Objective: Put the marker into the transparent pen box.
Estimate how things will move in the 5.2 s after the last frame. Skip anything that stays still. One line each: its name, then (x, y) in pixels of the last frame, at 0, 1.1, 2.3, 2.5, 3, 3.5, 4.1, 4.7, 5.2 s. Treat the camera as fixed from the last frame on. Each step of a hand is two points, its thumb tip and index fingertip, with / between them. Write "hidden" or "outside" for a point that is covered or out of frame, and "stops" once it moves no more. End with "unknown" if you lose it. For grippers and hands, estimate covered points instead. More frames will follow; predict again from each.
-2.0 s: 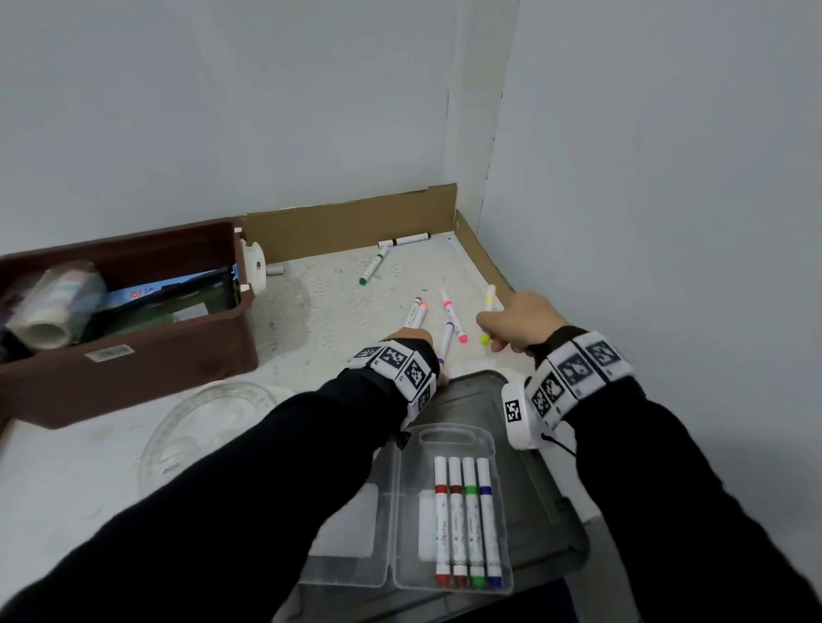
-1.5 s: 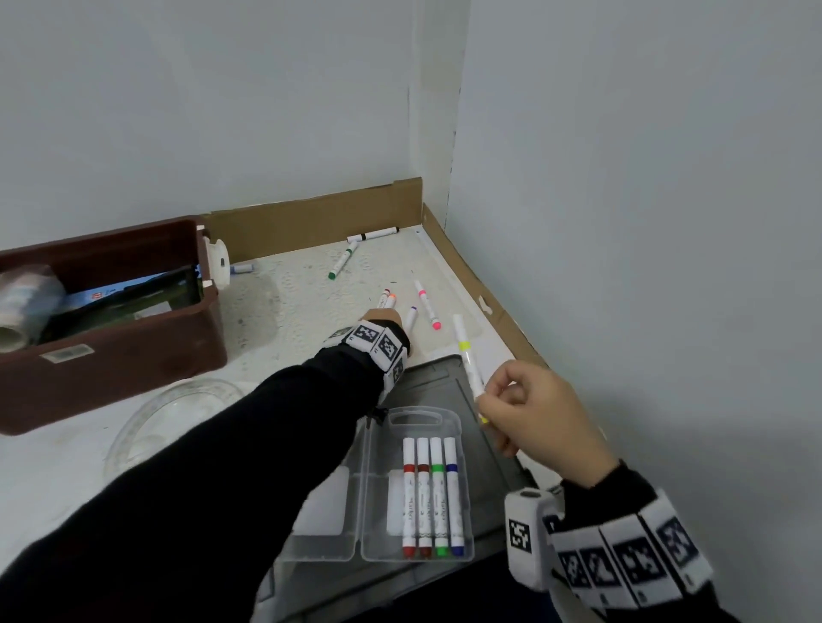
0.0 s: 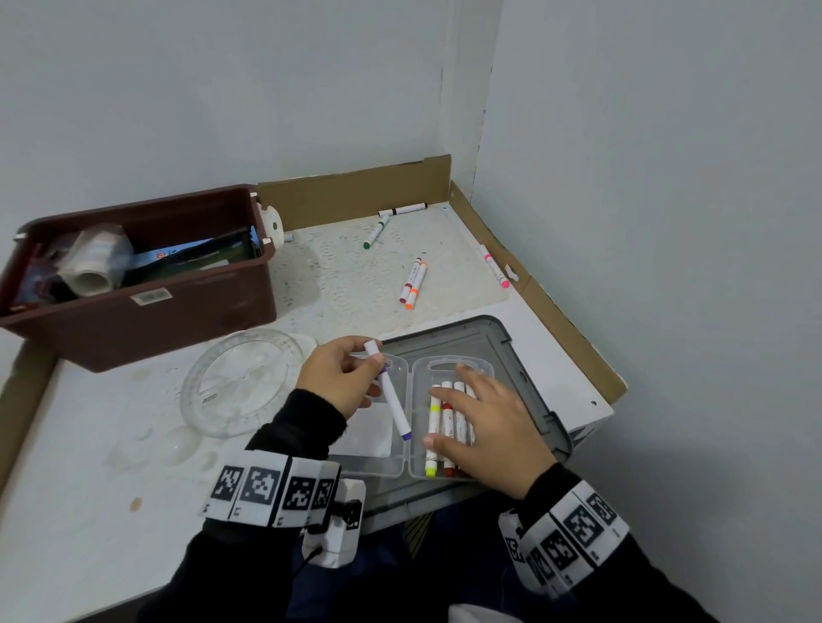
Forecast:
yellow marker: (433, 433) (434, 429) (434, 412) stops
purple marker: (389, 392) (419, 423) (421, 428) (421, 415) stops
pink marker: (495, 266) (495, 266) (495, 266) (495, 266) (485, 241) (475, 247) (407, 383) (384, 420) (388, 429)
dark red marker: (410, 281) (410, 281) (410, 281) (410, 281) (410, 281) (423, 281) (371, 332) (323, 407) (326, 420)
left hand: (376, 351)/(382, 344) (429, 406)/(427, 361) (426, 443)/(429, 370) (421, 399)/(423, 355) (397, 288)/(388, 286) (405, 284)/(394, 287) (366, 296)/(376, 284) (312, 366)/(313, 347) (314, 380)/(319, 361)
right hand: (422, 436)/(427, 384) (427, 442)/(428, 384) (447, 426)/(434, 381) (468, 355)/(459, 352) (495, 259)/(494, 268) (487, 279)/(500, 295) (408, 424)/(421, 437) (377, 430)/(379, 376) (378, 441)/(383, 395)

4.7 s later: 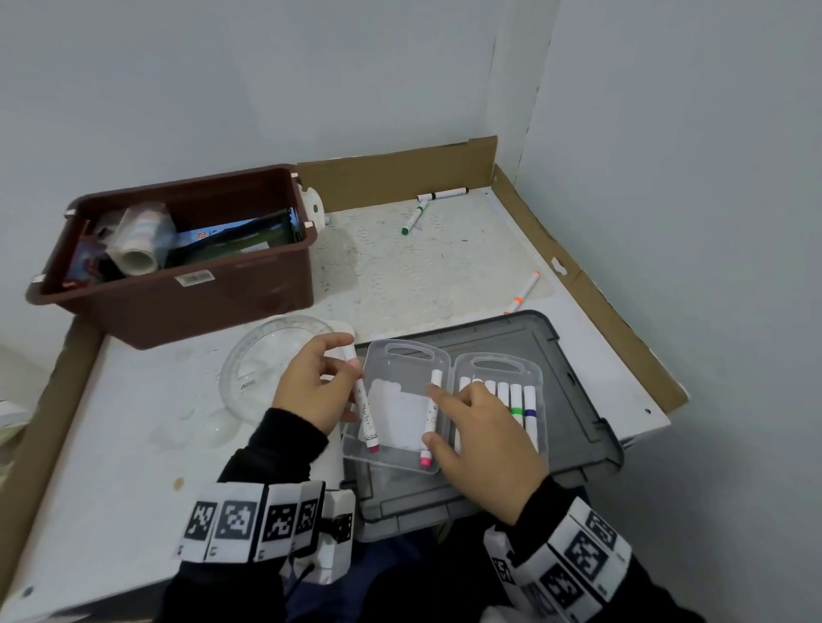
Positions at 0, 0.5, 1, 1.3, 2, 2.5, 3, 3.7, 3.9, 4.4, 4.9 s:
dark red marker: (362, 398) (364, 412) (377, 416) (399, 415) (415, 423) (418, 426) stops
orange marker: (523, 294) (523, 294) (523, 294) (523, 294) (523, 294) (523, 294) (522, 291) (522, 298) (520, 299) (531, 272) (485, 397)
dark green marker: (415, 217) (415, 217) (415, 217) (415, 217) (415, 217) (415, 217) (415, 217) (417, 214) (420, 213) (413, 211) (370, 325)
left hand: (354, 357)/(356, 338) (355, 371)/(361, 352) (367, 376)/(375, 350) (398, 399)/(405, 348) (426, 415)/(423, 356) (427, 417)/(428, 364) (425, 381)/(428, 346) (413, 240)/(416, 229) (411, 231)/(410, 232) (412, 211)/(408, 222) (360, 342)/(369, 348)
right hand: (419, 427)/(421, 371) (419, 437)/(424, 389) (416, 434)/(420, 384) (418, 439)/(420, 386) (422, 442)/(422, 384) (422, 442)/(434, 376) (523, 307)/(519, 313) (524, 295)/(518, 288) (521, 292)/(516, 289) (528, 270)/(536, 276) (481, 378)/(476, 333)

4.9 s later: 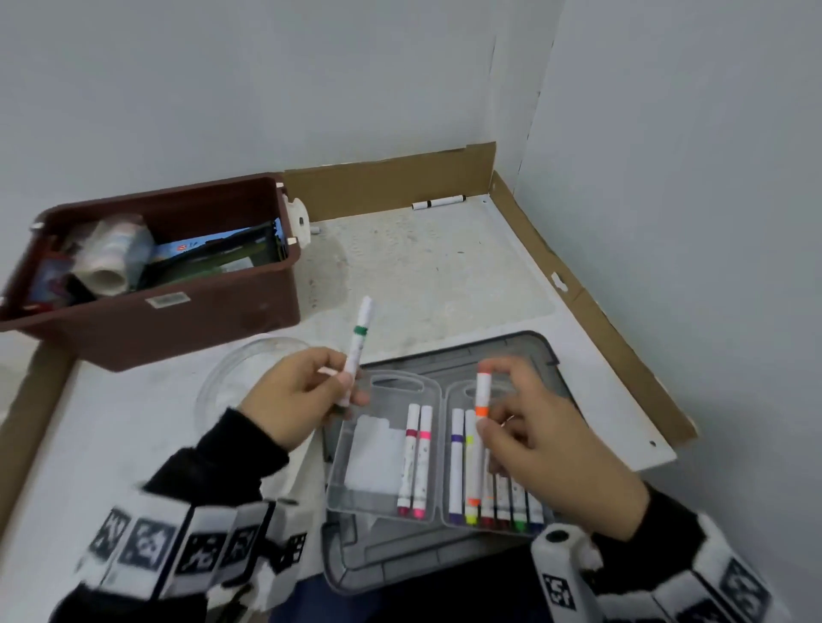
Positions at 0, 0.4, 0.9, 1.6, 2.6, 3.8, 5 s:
orange marker: (478, 438) (411, 447) (401, 452) (395, 454) (396, 451) (396, 475) (396, 475)
dark green marker: (356, 352) (348, 439) (344, 436) (351, 435) (382, 448) (382, 448) (383, 469)
left hand: (344, 373)/(354, 379) (346, 470)/(351, 469) (345, 468)/(350, 467) (352, 462)/(355, 457) (384, 451)/(388, 414) (381, 478)/(381, 418) (353, 236)/(344, 214)
right hand: (474, 416)/(468, 367) (407, 433)/(417, 392) (388, 460)/(405, 392) (381, 467)/(393, 386) (382, 470)/(399, 386) (426, 506)/(387, 481) (452, 246)/(450, 255)

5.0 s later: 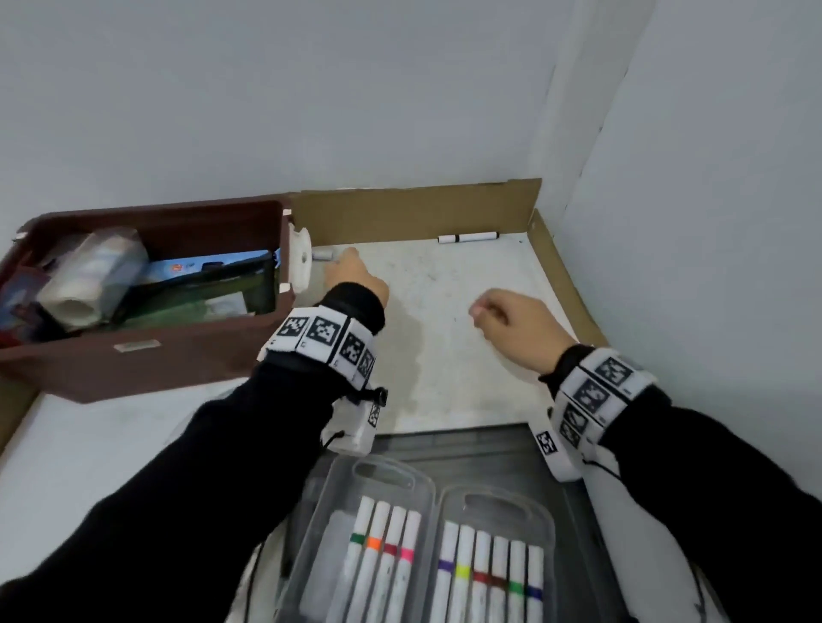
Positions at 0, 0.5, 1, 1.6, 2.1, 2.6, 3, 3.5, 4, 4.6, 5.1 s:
black marker: (467, 238) (458, 239) (463, 253) (497, 260) (479, 419) (340, 590) (323, 590) stops
light blue marker: (322, 254) (307, 251) (336, 253) (407, 247) (345, 455) (275, 588) (266, 598) (271, 606) (278, 601) (311, 577) (316, 571)
left hand: (360, 282)/(355, 251) (353, 266)/(322, 246) (373, 265)/(377, 267) (404, 256)/(400, 254) (364, 418)/(369, 382) (290, 540)/(292, 506) (278, 553)/(278, 515) (282, 558)/(282, 524) (284, 561)/(287, 519) (317, 548)/(328, 499) (329, 549)/(340, 489)
right hand: (473, 309)/(470, 317) (469, 246)/(461, 234) (478, 246)/(470, 246) (500, 256)/(498, 256) (472, 402)/(481, 353) (341, 562)/(368, 521) (319, 572)/(338, 492) (314, 582)/(346, 481) (319, 581)/(346, 488) (318, 590)/(352, 497) (318, 593)/(350, 499)

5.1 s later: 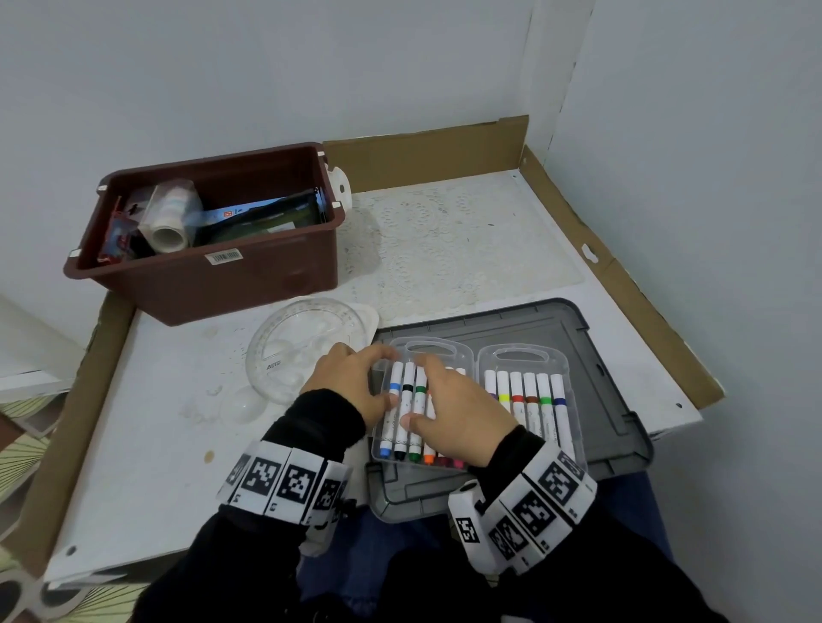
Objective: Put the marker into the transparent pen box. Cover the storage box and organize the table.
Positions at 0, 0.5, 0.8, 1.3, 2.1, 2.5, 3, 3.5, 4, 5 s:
purple marker: (491, 387) (491, 387) (491, 387) (495, 366) hidden hidden hidden hidden hidden hidden
pink marker: (460, 462) (460, 462) (460, 462) (477, 396) hidden hidden hidden hidden hidden hidden
dark red marker: (444, 460) (444, 460) (444, 460) (469, 405) hidden hidden hidden hidden hidden hidden
orange marker: (430, 446) (430, 446) (430, 446) (458, 408) hidden hidden hidden hidden hidden hidden
dark green marker: (417, 412) (417, 412) (417, 412) (446, 411) hidden hidden hidden hidden hidden hidden
black marker: (405, 411) (405, 411) (405, 411) (433, 416) hidden hidden hidden hidden hidden hidden
light blue marker: (390, 409) (390, 411) (390, 411) (420, 421) hidden hidden hidden hidden hidden hidden
transparent pen box: (475, 406) (474, 407) (472, 406) (457, 392) (448, 390) (449, 390) (448, 389) (448, 389) (441, 369) (237, 158)
left hand: (400, 388)/(400, 350) (402, 433)/(393, 361) (394, 466)/(394, 390) (433, 459)/(425, 402) (408, 449)/(419, 396) (432, 446)/(422, 393) (424, 431)/(417, 397) (405, 463)/(396, 428) (406, 397)/(403, 348) (211, 163)/(147, 120)
right hand: (399, 409)/(409, 353) (526, 411)/(529, 361) (543, 449)/(558, 402) (486, 399)/(488, 341) (516, 438)/(459, 406) (498, 434)/(473, 400) (499, 428)/(472, 401) (499, 428)/(470, 401) (497, 424)/(474, 375) (331, 146)/(324, 133)

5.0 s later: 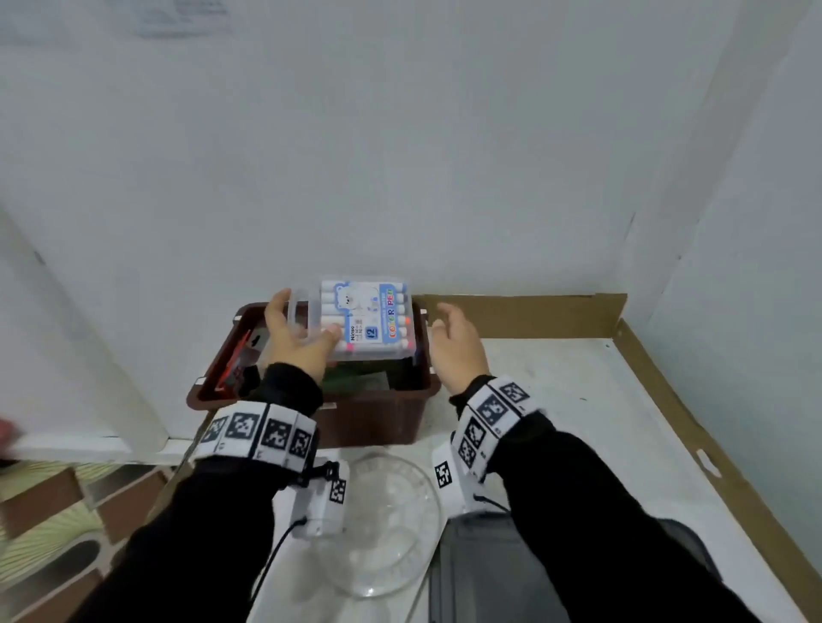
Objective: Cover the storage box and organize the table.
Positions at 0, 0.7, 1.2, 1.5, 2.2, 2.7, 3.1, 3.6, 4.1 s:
transparent pen box: (356, 320) (371, 343) (372, 344) (370, 345) stops
clear round protractor: (375, 524) (375, 524) (375, 524) (375, 524) (375, 524) (367, 526) (349, 451) (347, 347) (348, 356)
left hand: (335, 326)/(295, 287) (372, 352)/(318, 330) (380, 353)/(362, 338) (377, 358)/(361, 338) (332, 398)/(342, 387) (331, 528)/(325, 497) (301, 478)/(288, 437) (341, 369)/(304, 330) (343, 373)/(309, 352)
right hand: (439, 320)/(434, 303) (422, 339)/(423, 319) (423, 342)/(422, 319) (424, 341)/(422, 318) (431, 393)/(437, 397) (425, 489)/(428, 497) (419, 408)/(420, 410) (412, 320)/(410, 317) (384, 362)/(393, 341)

